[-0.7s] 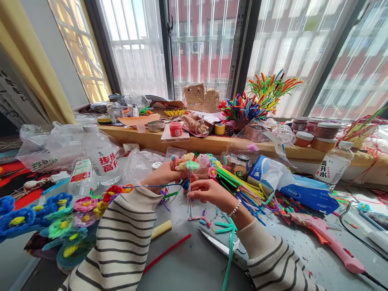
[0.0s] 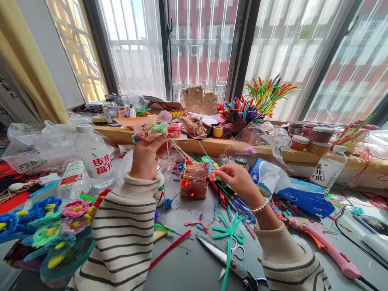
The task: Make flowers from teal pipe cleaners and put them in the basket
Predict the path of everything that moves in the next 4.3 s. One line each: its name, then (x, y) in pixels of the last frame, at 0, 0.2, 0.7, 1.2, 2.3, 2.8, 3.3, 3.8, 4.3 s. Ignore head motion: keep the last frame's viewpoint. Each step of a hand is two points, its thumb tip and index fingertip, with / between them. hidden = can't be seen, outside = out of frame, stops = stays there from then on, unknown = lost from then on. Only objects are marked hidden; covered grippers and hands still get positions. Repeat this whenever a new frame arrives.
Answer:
bunch of pastel pipe cleaner flowers: (156, 129) (158, 133) (161, 138) (164, 142) (175, 139) (166, 137) (169, 138) (180, 143) (147, 130)
mint green pipe cleaner flower: (161, 128) (164, 133) (169, 138) (173, 143) (189, 145) (192, 147) hidden hidden hidden
right hand: (216, 172)/(216, 177) (224, 166)/(222, 166) (193, 158)/(195, 161) (192, 159)/(190, 158) (186, 156)/(187, 162) (187, 159)/(187, 165) (184, 164)/(185, 172) (185, 146)/(187, 151) (187, 159)/(191, 164)

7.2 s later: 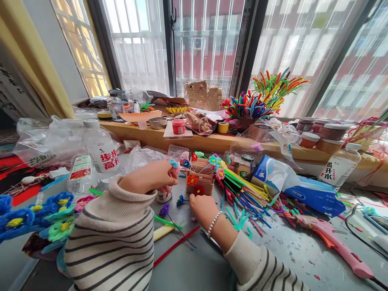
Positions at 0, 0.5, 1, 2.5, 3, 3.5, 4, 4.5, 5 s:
small woven basket with flowers: (201, 179) (201, 179) (201, 179) (201, 179) (201, 179) (201, 179) (195, 177) (191, 173) (191, 171)
small blue flower on a stem: (181, 200) (210, 134) (190, 156) (190, 156) hidden hidden hidden hidden hidden
small purple flower on a stem: (165, 210) (165, 210) (165, 210) (203, 137) (198, 145) (192, 139) stops
small white drink bottle: (164, 192) (164, 192) (164, 192) (164, 192) (164, 192) (164, 192) (164, 192) (171, 198) (172, 190)
left hand: (177, 183)/(175, 185) (160, 159)/(152, 168) (155, 154)/(143, 161) (177, 175)/(162, 181) (189, 179)/(183, 181) (167, 161)/(162, 156) (165, 170)/(157, 167) (173, 178)/(167, 173) (172, 174)/(167, 171)
right hand: (195, 202)/(192, 204) (207, 150)/(207, 152) unknown

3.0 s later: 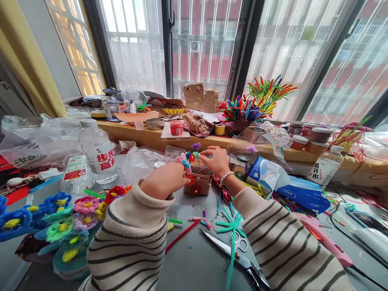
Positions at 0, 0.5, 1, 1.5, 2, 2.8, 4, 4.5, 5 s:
small woven basket with flowers: (198, 180) (199, 179) (193, 178) (189, 173) stops
small purple flower on a stem: (196, 146) (191, 141) stops
small white drink bottle: (162, 185) (162, 185) (162, 185) (171, 198) (172, 190) (163, 184) stops
left hand: (188, 179)/(182, 181) (166, 161)/(161, 157) (165, 170)/(156, 167) (172, 178)/(166, 173) (171, 174)/(166, 171) (167, 167)/(156, 163) (223, 222)/(220, 221) (228, 215)/(224, 216) (235, 221)/(229, 221)
right hand: (201, 156)/(202, 155) (217, 187)/(217, 183) (204, 185)/(204, 185) (196, 189)/(193, 184) (205, 195)/(207, 180) (210, 211)/(207, 209) (245, 217)/(245, 221) (242, 220)/(243, 224) (241, 218)/(237, 214)

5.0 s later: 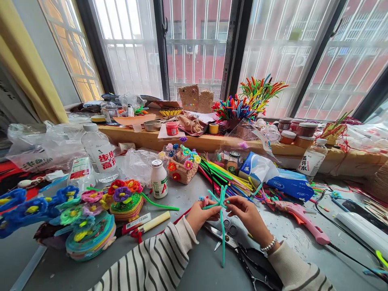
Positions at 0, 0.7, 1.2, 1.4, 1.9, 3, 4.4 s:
teal pipe cleaner flower frame: (221, 205) (218, 208) (218, 209) (218, 209) (220, 207) (211, 200) (215, 203)
left hand: (223, 208)/(219, 209) (185, 181)/(182, 181) (186, 182)/(183, 184) (186, 182)/(182, 183) (188, 183)/(186, 183) (215, 198)/(213, 199) (215, 201)/(210, 201)
right hand: (229, 205)/(226, 203) (227, 206)/(224, 206) (226, 206)/(223, 206) (226, 207)/(223, 206) (229, 203)/(229, 204) (222, 196)/(220, 194) (221, 203)/(218, 201)

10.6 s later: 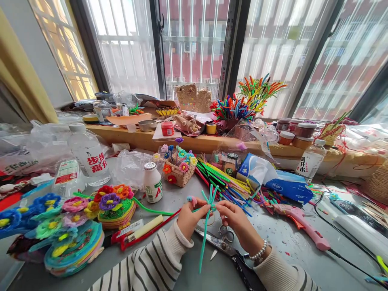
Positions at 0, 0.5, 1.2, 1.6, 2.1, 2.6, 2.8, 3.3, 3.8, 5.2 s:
teal pipe cleaner flower frame: (210, 207) (212, 209) (215, 201) (209, 202) (208, 204) (211, 209) (211, 209) (206, 201) (209, 204) (208, 205)
left hand: (212, 206)/(207, 207) (213, 209)/(209, 210) (214, 208)/(214, 202) (210, 203)/(205, 207) (214, 207)/(211, 211) (217, 215)/(214, 217) (217, 215)/(214, 217) (208, 201)/(203, 206) (211, 204)/(207, 209) (209, 204)/(209, 207)
right hand: (217, 206)/(215, 211) (218, 209)/(215, 213) (222, 202)/(220, 202) (218, 205)/(215, 206) (219, 206)/(218, 208) (220, 207)/(221, 214) (220, 207)/(223, 214) (222, 205)/(217, 200) (219, 206)/(216, 205) (217, 210)/(211, 206)

